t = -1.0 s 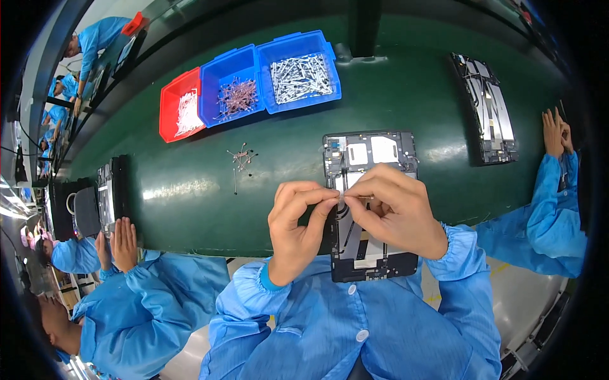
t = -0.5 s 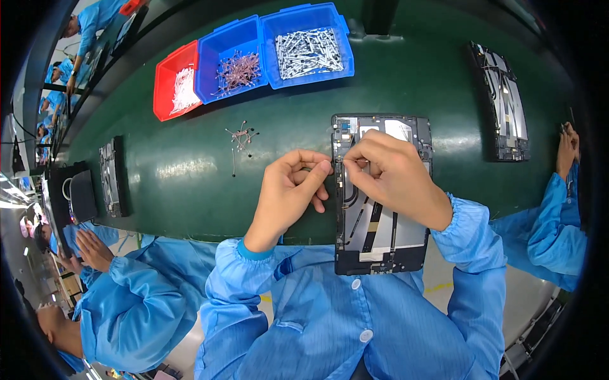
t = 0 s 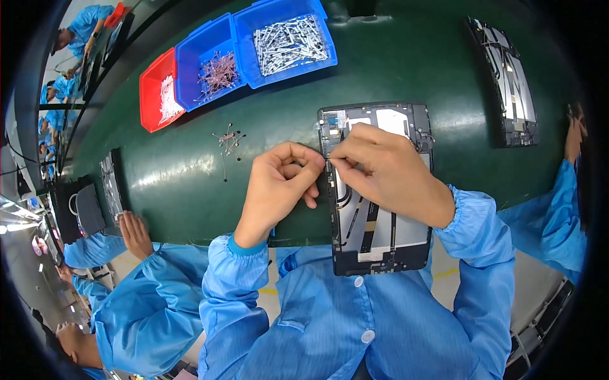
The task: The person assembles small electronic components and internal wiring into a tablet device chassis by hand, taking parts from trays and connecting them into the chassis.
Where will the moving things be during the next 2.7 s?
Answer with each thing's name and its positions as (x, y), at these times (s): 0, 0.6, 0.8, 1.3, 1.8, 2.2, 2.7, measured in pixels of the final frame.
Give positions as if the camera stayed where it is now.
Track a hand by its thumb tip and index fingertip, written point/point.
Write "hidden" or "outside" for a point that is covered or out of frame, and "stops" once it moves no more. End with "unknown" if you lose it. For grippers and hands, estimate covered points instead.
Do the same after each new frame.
left hand: (321, 159)/(319, 162) (322, 162)/(317, 165) (321, 163)/(317, 166) (322, 165)/(318, 164) (331, 158)/(323, 149) (337, 159)/(327, 152) (318, 136)/(313, 135)
right hand: (343, 166)/(340, 158) (343, 171)/(349, 165) (344, 169)/(342, 162) (347, 169)/(351, 163) (354, 161)/(360, 154) (302, 49)/(301, 49) (302, 47)/(306, 47)

